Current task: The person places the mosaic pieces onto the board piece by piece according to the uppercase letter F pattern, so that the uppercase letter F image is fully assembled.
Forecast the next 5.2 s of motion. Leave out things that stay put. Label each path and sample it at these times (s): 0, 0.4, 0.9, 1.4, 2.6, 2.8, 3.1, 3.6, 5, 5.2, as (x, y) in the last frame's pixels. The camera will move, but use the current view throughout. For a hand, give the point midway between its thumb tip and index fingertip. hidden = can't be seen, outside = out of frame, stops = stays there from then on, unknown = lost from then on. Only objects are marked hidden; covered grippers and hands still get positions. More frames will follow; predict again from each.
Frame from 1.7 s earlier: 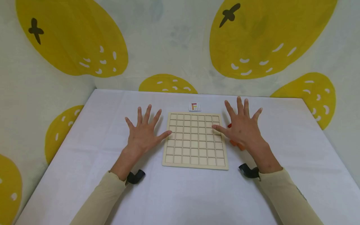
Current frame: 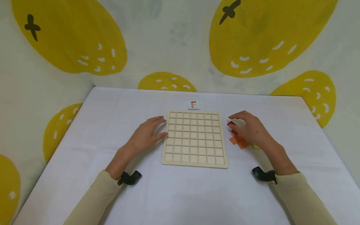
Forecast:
red square tile: (231, 124) (231, 124) (229, 125) (228, 124) (214, 117) (211, 117) (205, 119) (197, 120) (187, 121) (187, 120)
left hand: (169, 128) (171, 130) (172, 132) (173, 134) stops
right hand: (234, 123) (233, 125) (232, 126) (231, 126) (217, 118) (214, 119) (208, 121) (199, 122) (189, 122) (189, 122)

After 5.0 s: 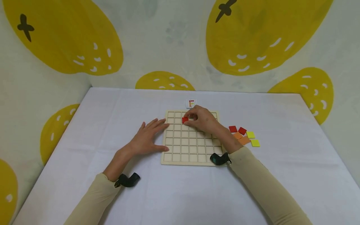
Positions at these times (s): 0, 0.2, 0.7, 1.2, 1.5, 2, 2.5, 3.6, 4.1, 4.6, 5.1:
right hand: (187, 122) (187, 122) (187, 122) (193, 119) (201, 118) (212, 119) (220, 120) (231, 124) (236, 126) stops

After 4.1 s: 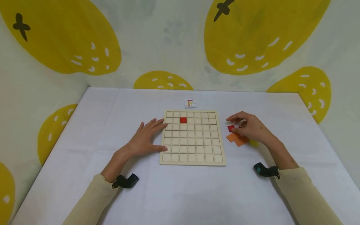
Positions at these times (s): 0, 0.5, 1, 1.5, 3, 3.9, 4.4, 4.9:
red square tile: (231, 128) (229, 125) (229, 125) (222, 121) (204, 120) (195, 122) (194, 122) (192, 120)
right hand: (234, 126) (233, 125) (232, 126) (226, 122) (206, 122) (198, 123) (196, 123) (193, 123)

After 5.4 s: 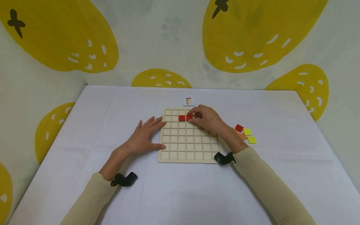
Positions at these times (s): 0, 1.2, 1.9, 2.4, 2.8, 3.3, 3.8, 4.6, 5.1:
red square tile: (239, 128) (239, 128) (239, 128) (239, 128) (239, 128) (239, 128) (239, 128) (237, 124) (234, 121)
right hand: (191, 119) (199, 121) (214, 119) (221, 121) (226, 123) (234, 124) (241, 125) (240, 125) (237, 122)

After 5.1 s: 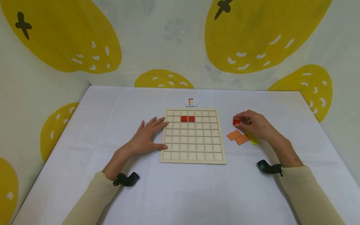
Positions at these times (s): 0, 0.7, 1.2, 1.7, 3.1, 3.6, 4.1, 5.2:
red square tile: (236, 122) (225, 120) (217, 119) (209, 118) (200, 119) stops
right hand: (239, 123) (228, 121) (220, 120) (212, 120) (202, 120) (201, 120) (202, 120) (221, 121)

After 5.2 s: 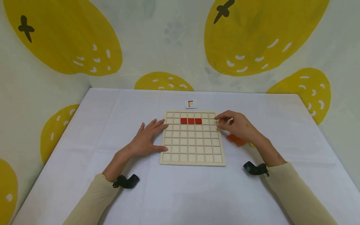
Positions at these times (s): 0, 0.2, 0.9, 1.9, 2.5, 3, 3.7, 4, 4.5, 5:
orange square tile: (231, 138) (231, 138) (231, 138) (230, 137) (228, 137) (227, 136) (222, 127) (218, 125) (210, 124) (204, 123)
right hand: (220, 123) (223, 125) (230, 131) (235, 137) (233, 138) (233, 137) (227, 129) (222, 126) (213, 125) (207, 124)

